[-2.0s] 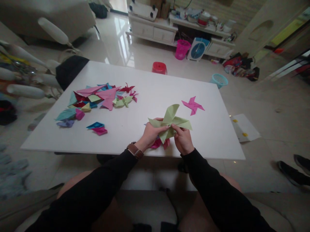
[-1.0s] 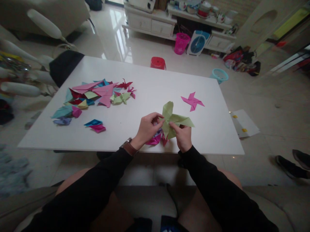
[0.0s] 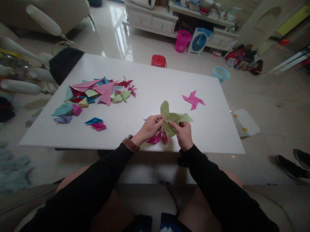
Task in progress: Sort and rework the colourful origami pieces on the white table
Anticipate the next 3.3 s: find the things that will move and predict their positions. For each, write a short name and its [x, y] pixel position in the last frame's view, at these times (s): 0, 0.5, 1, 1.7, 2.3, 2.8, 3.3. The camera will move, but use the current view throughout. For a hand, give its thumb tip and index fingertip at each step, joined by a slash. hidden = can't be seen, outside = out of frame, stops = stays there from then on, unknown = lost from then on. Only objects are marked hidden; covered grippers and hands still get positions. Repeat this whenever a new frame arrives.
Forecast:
right hand: [168, 121]/[169, 120] [168, 122]/[168, 120] [169, 121]/[169, 120] [171, 119]/[171, 121] [170, 119]/[169, 121] [170, 119]/[169, 123] [170, 119]/[172, 125]

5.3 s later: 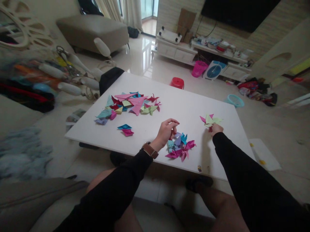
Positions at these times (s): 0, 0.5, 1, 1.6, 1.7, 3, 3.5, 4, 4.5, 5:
light green paper crane: [150, 110] [150, 110] [150, 110] [186, 144] [187, 146] [204, 137] [200, 155] [196, 156] [191, 153] [190, 152]
left hand: [177, 124]/[178, 124] [170, 117]/[170, 119] [162, 112]/[162, 114] [188, 142]/[186, 140] [191, 144]/[190, 142] [182, 130]/[182, 129] stops

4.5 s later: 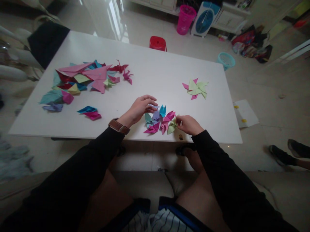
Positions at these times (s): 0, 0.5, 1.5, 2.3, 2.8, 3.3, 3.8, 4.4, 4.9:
small light green origami piece: [108, 82] [108, 82] [108, 82] [108, 82] [110, 83] [113, 90] [107, 91] stops
magenta paper crane: [127, 77] [127, 77] [127, 77] [127, 77] [127, 77] [127, 77] [128, 75] [147, 77] [166, 100]
left hand: [155, 103]/[155, 101] [154, 103]/[155, 101] [140, 105]/[141, 104] [120, 94]/[113, 86] [120, 92]/[113, 84] [121, 92]/[115, 90] [134, 82]/[133, 80] [143, 82]/[143, 81] [163, 105]/[158, 100]
right hand: [179, 125]/[176, 125] [176, 124]/[177, 123] [173, 120]/[175, 122] [175, 120]/[176, 123] [179, 121]/[180, 123] [177, 121]/[178, 124] [179, 121]/[179, 123] [179, 119]/[180, 121] [179, 105]/[179, 105]

